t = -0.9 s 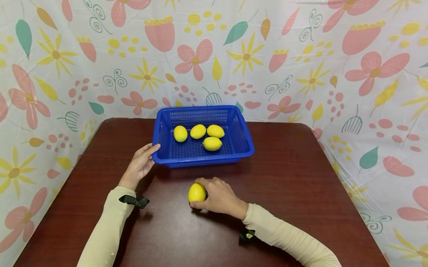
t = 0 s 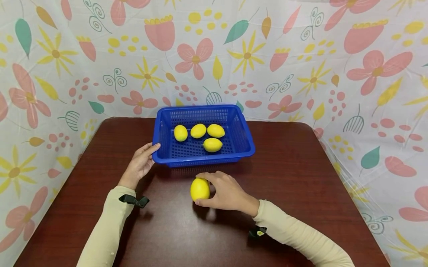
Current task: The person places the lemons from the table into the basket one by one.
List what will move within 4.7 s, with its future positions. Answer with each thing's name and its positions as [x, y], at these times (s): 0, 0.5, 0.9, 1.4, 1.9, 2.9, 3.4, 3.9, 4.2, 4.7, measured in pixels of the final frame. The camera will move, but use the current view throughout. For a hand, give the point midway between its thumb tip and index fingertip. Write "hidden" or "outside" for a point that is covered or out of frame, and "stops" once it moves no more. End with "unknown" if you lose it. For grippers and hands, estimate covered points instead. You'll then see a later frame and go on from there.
yellow lemon: [200, 190] [207, 173] [207, 156] [204, 138] [201, 133] [196, 136] [194, 141] stops
right hand: [204, 190] [209, 174] [209, 156] [208, 139] [203, 134] [200, 137] [196, 141] [195, 142] [198, 136] [215, 127]

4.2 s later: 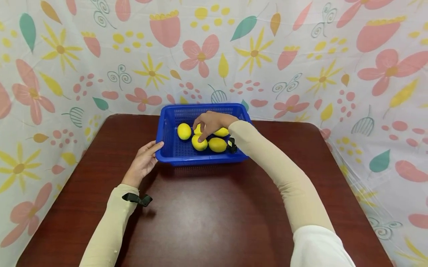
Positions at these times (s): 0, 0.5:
right hand: [202, 135] [220, 126]

